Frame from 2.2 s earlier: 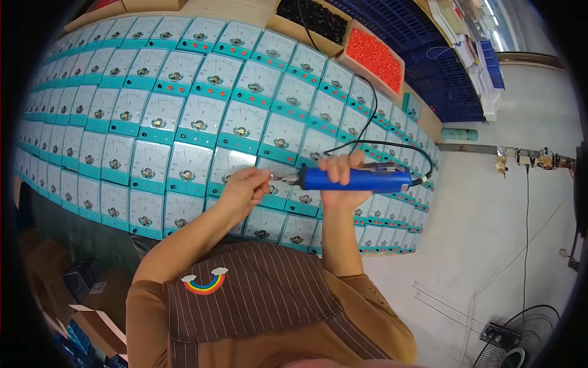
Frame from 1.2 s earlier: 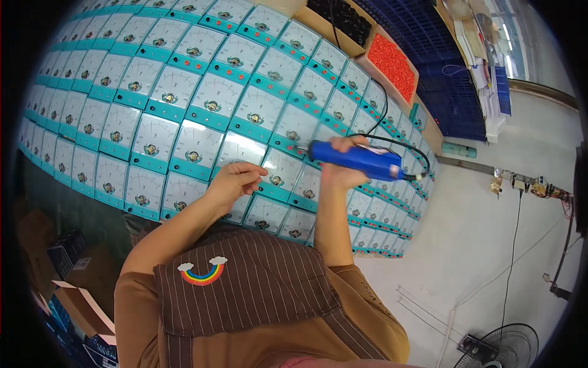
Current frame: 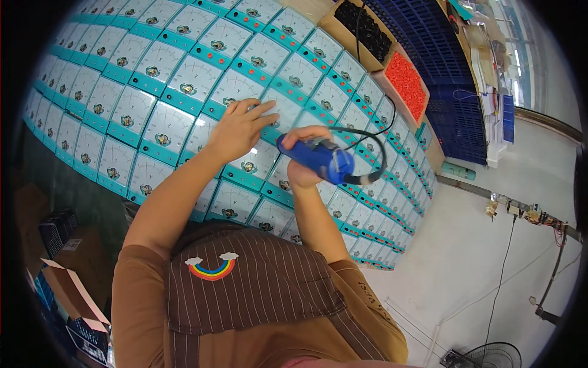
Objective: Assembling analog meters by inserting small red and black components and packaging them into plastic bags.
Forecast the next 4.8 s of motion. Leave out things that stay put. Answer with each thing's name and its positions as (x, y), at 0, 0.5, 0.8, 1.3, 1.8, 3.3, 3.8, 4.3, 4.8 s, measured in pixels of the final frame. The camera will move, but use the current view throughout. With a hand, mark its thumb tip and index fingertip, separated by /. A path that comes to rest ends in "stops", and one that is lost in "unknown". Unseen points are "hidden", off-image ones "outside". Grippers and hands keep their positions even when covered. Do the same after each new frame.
blue electric screwdriver: (316, 157) (369, 164) (362, 172) (362, 172) (363, 169) (280, 197) (243, 84) (189, 89) (230, 96)
handful of small red caps: hidden hidden hidden hidden (412, 81) (203, 182) (179, 165) (175, 163) (176, 142)
left hand: (257, 128)/(275, 116) (267, 131)/(278, 117) (349, 76)/(347, 73) (396, 81)/(391, 73) (418, 75)/(422, 83) (211, 167)/(217, 173) (183, 147)/(197, 146) (176, 144)/(186, 146) (174, 123)/(183, 128)
right hand: (336, 155)/(301, 133) (380, 159)/(379, 156) (372, 164)/(370, 167) (371, 168)/(366, 166) (372, 166)/(368, 163) (331, 189)/(276, 173) (281, 65)/(232, 60) (209, 72)/(180, 76) (271, 58)/(221, 73)

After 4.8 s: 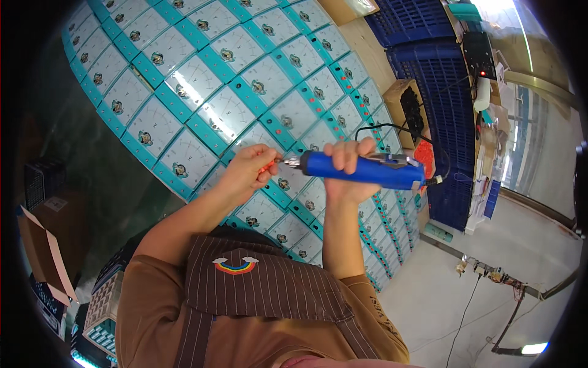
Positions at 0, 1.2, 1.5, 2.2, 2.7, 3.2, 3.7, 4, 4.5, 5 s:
blue electric screwdriver: (360, 169) (367, 190) (372, 189) (367, 183) (357, 182) (374, 207) (347, 198) (377, 202) (381, 215) (367, 208)
handful of small red caps: (266, 167) (281, 181) (276, 180) (270, 190) (276, 188) (288, 184) (281, 189) (286, 187) (292, 194) (282, 202)
left hand: (271, 150)/(276, 158) (292, 162)/(289, 171) (287, 163)/(292, 170) (289, 176)/(295, 181) (292, 174)/(294, 181) (301, 172)/(303, 178) (293, 177)/(295, 183) (299, 175)/(298, 182) (302, 184)/(308, 189) (301, 189)/(307, 193)
right hand: (394, 157)/(365, 154) (393, 182)/(375, 173) (394, 193)/(375, 171) (386, 187)/(365, 162) (378, 191)/(351, 162) (397, 205)/(381, 192) (373, 199)/(339, 175) (397, 203)/(387, 188) (400, 223)/(388, 201) (384, 215)/(368, 191)

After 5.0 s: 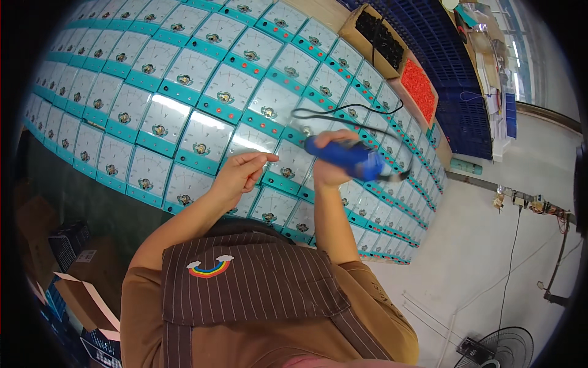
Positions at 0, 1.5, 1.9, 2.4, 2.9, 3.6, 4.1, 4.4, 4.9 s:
blue electric screwdriver: (345, 155) (220, 172) (260, 185) (232, 181) (289, 179) (263, 205) (323, 215) (341, 213) (334, 206)
handful of small red caps: (249, 178) (187, 206) (200, 200) (192, 208) (207, 196) (210, 208) (236, 201) (236, 202) (229, 205)
left hand: (263, 159)/(275, 160) (185, 185)/(192, 191) (199, 178)/(208, 184) (193, 186)/(201, 190) (208, 177)/(214, 185) (211, 187)/(223, 185) (236, 184)/(245, 187) (239, 185)/(252, 185) (233, 187)/(239, 192)
right hand: (369, 158)/(340, 136) (245, 159)/(201, 151) (293, 158)/(250, 161) (246, 173)/(218, 160) (328, 160)/(282, 157) (276, 188)/(248, 182) (366, 205)/(324, 197) (378, 205)/(346, 196) (375, 198)/(339, 187)

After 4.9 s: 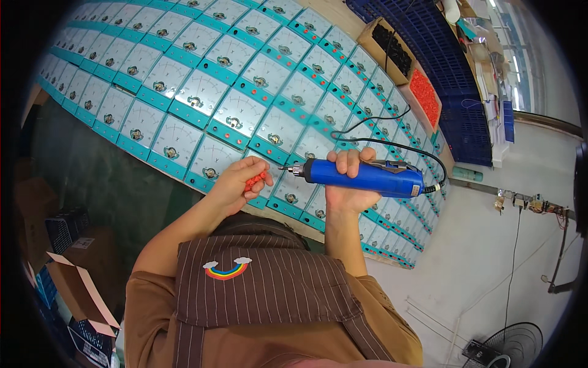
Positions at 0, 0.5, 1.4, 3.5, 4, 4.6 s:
blue electric screwdriver: (361, 178) (352, 176) (365, 169) (375, 201) (353, 198) (383, 216)
handful of small red caps: (255, 180) (255, 180) (256, 182) (286, 194) (277, 199) (308, 206)
left hand: (262, 162)/(267, 168) (264, 166)/(267, 174) (266, 165)/(268, 173) (297, 181)/(299, 188) (290, 184)/(296, 188) (321, 190)/(322, 198)
right hand: (396, 172)/(367, 158) (378, 167)/(351, 157) (391, 164)/(369, 151) (398, 198)/(380, 188) (369, 193)/(344, 180) (405, 213)/(392, 203)

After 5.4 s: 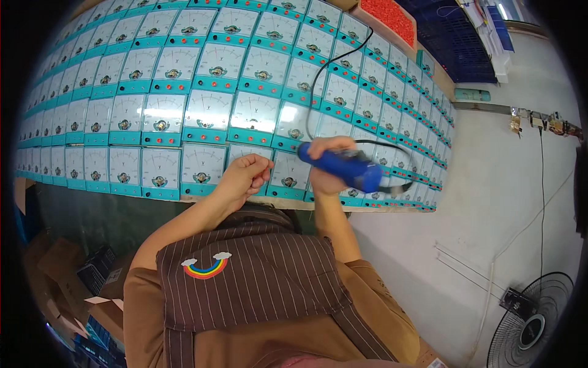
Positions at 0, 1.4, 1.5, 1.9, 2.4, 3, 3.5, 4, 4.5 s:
blue electric screwdriver: (341, 166) (380, 182) (377, 187) (383, 184) (367, 177) (371, 178) (389, 186) (390, 184) (375, 180)
handful of small red caps: (256, 180) (284, 176) (289, 181) (280, 179) (280, 183) (281, 182) (288, 178) (288, 181) (283, 184)
left hand: (266, 159)/(271, 165) (294, 160)/(296, 167) (302, 166)/(304, 173) (293, 161)/(295, 168) (296, 167)/(296, 173) (294, 168)/(295, 174) (303, 162)/(302, 170) (298, 166)/(301, 173) (298, 169)/(299, 176)
right hand: (363, 164)/(335, 146) (407, 176)/(387, 165) (406, 181)/(386, 171) (405, 193)/(385, 164) (385, 180)/(365, 156) (388, 184)/(367, 161) (413, 185)/(398, 170) (411, 194)/(393, 167) (393, 184)/(373, 164)

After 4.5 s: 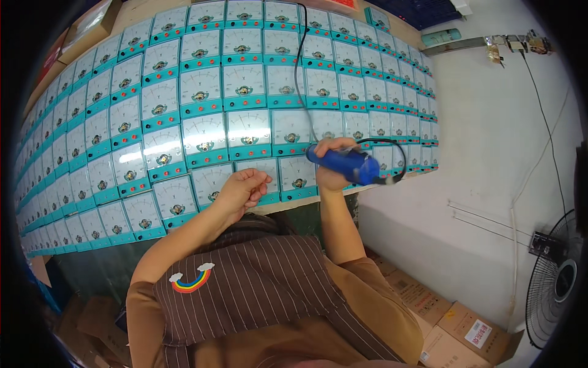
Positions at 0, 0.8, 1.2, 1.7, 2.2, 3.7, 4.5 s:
blue electric screwdriver: (344, 162) (372, 177) (384, 153) (386, 148) (398, 163) (390, 218) (383, 206)
handful of small red caps: (254, 192) (289, 206) (303, 203) (304, 200) (313, 190) (311, 227) (296, 226)
left hand: (264, 174)/(268, 180) (296, 186)/(299, 195) (307, 185)/(312, 190) (308, 180)/(309, 188) (317, 169)/(320, 176) (324, 211)/(321, 220) (307, 211)/(307, 216)
right hand: (364, 160)/(338, 145) (396, 161)/(373, 157) (404, 150)/(376, 136) (404, 144)/(381, 132) (414, 154)/(395, 146) (408, 206)/(393, 207) (401, 212)/(378, 191)

